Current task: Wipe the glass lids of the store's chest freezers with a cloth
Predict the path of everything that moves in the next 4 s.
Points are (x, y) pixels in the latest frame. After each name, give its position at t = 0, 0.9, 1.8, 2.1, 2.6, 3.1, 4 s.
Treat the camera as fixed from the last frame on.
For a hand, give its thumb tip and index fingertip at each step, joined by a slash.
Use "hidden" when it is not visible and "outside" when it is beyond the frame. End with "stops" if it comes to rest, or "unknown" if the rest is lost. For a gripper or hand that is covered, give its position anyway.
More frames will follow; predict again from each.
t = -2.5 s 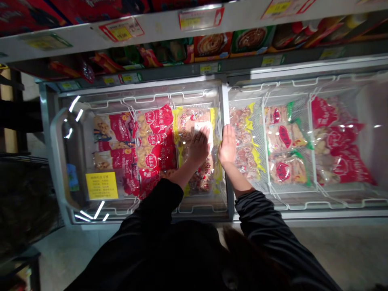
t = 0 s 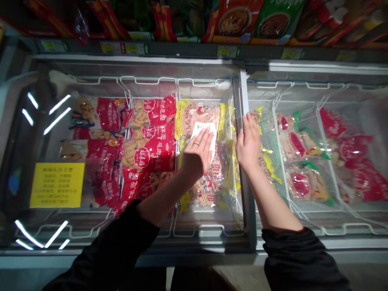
white wiping cloth: (204, 139) (182, 123) (176, 135) (160, 133) (155, 130) (159, 120) (161, 133)
left hand: (210, 150)/(211, 131) (188, 132)/(189, 115) (182, 144)/(184, 128) (167, 143)/(169, 124) (162, 141)/(164, 120) (164, 130)/(165, 112) (164, 144)/(168, 127)
right hand: (241, 132)/(241, 114) (208, 138)/(208, 123) (189, 142)/(193, 123) (189, 143)/(190, 125) (188, 143)/(189, 125) (185, 143)/(187, 126) (174, 146)/(171, 125)

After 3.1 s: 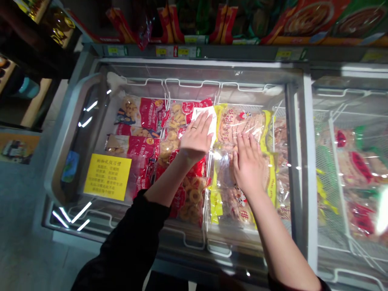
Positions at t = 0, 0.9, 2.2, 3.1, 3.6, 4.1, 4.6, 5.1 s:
white wiping cloth: (204, 123) (206, 137) (186, 124) (170, 131) (160, 130) (156, 125) (157, 117) (167, 119)
left hand: (209, 134)/(213, 115) (209, 148)/(213, 131) (188, 134)/(194, 116) (174, 143)/(178, 124) (164, 141)/(167, 122) (161, 135)/(163, 117) (162, 126)/(164, 108) (170, 128)/(175, 110)
right hand: (234, 151)/(236, 132) (220, 152)/(220, 129) (204, 146)/(207, 129) (193, 144)/(195, 124) (183, 141)/(185, 124) (180, 142)/(179, 123) (180, 143)/(180, 126) (179, 141)/(177, 123)

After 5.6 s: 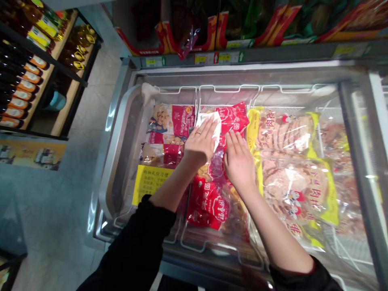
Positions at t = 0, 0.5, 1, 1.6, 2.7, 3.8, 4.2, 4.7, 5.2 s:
white wiping cloth: (209, 129) (202, 131) (189, 138) (184, 133) (169, 131) (152, 133) (143, 130) (144, 119) (157, 123)
left hand: (210, 138)/(214, 121) (205, 142)/(211, 123) (193, 148)/(198, 129) (187, 144)/(192, 128) (174, 141)/(176, 125) (158, 142)/(156, 125) (152, 136)/(143, 119) (142, 125)/(144, 109) (128, 117)/(128, 102)
right hand: (227, 151)/(225, 131) (223, 150)/(223, 131) (202, 149)/(205, 132) (191, 148)/(194, 131) (178, 140)/(181, 124) (170, 138)/(169, 119) (170, 140)/(165, 119) (151, 132)/(151, 116) (146, 130)/(150, 114)

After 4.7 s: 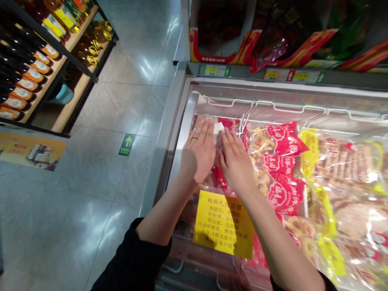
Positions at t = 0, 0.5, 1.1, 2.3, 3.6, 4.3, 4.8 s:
white wiping cloth: (212, 135) (224, 139) (222, 136) (206, 123) (225, 115) (247, 125) (243, 124)
left hand: (211, 141)/(212, 122) (191, 130)/(191, 112) (193, 130)/(196, 111) (191, 133)/(197, 112) (198, 136)/(208, 116) (206, 142)/(217, 127) (212, 143)/(218, 126)
right hand: (220, 151)/(219, 131) (207, 146)/(211, 127) (206, 144)/(205, 128) (198, 136)/(196, 122) (219, 126)/(218, 110) (240, 135)/(240, 119) (238, 136)/(235, 119)

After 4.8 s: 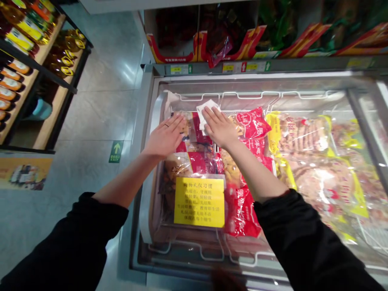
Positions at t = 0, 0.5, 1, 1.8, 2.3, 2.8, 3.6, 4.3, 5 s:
white wiping cloth: (209, 115) (216, 124) (234, 126) (230, 116) (232, 121) (227, 127) (251, 117) (273, 119) (289, 119)
left hand: (182, 135)/(186, 119) (203, 134)/(204, 117) (205, 134)/(204, 117) (204, 135)/(204, 120) (205, 135)/(203, 121) (205, 135)/(204, 120) (209, 135)/(207, 119) (237, 135)/(237, 117) (238, 137)/(238, 118)
right hand: (207, 126)/(203, 111) (211, 134)/(208, 119) (228, 136)/(227, 119) (226, 126)/(222, 111) (225, 135)/(223, 119) (223, 139)/(220, 123) (246, 128)/(243, 112) (266, 129)/(264, 113) (280, 129)/(280, 112)

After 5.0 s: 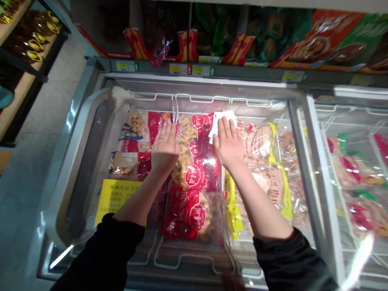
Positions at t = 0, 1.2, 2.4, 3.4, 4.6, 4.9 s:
white wiping cloth: (223, 125) (222, 128) (227, 131) (235, 119) (235, 118) (236, 132)
right hand: (214, 134)/(218, 117) (213, 138)/(215, 122) (218, 140)/(222, 123) (226, 127)/(228, 110) (226, 128)/(228, 111) (227, 142)/(228, 126)

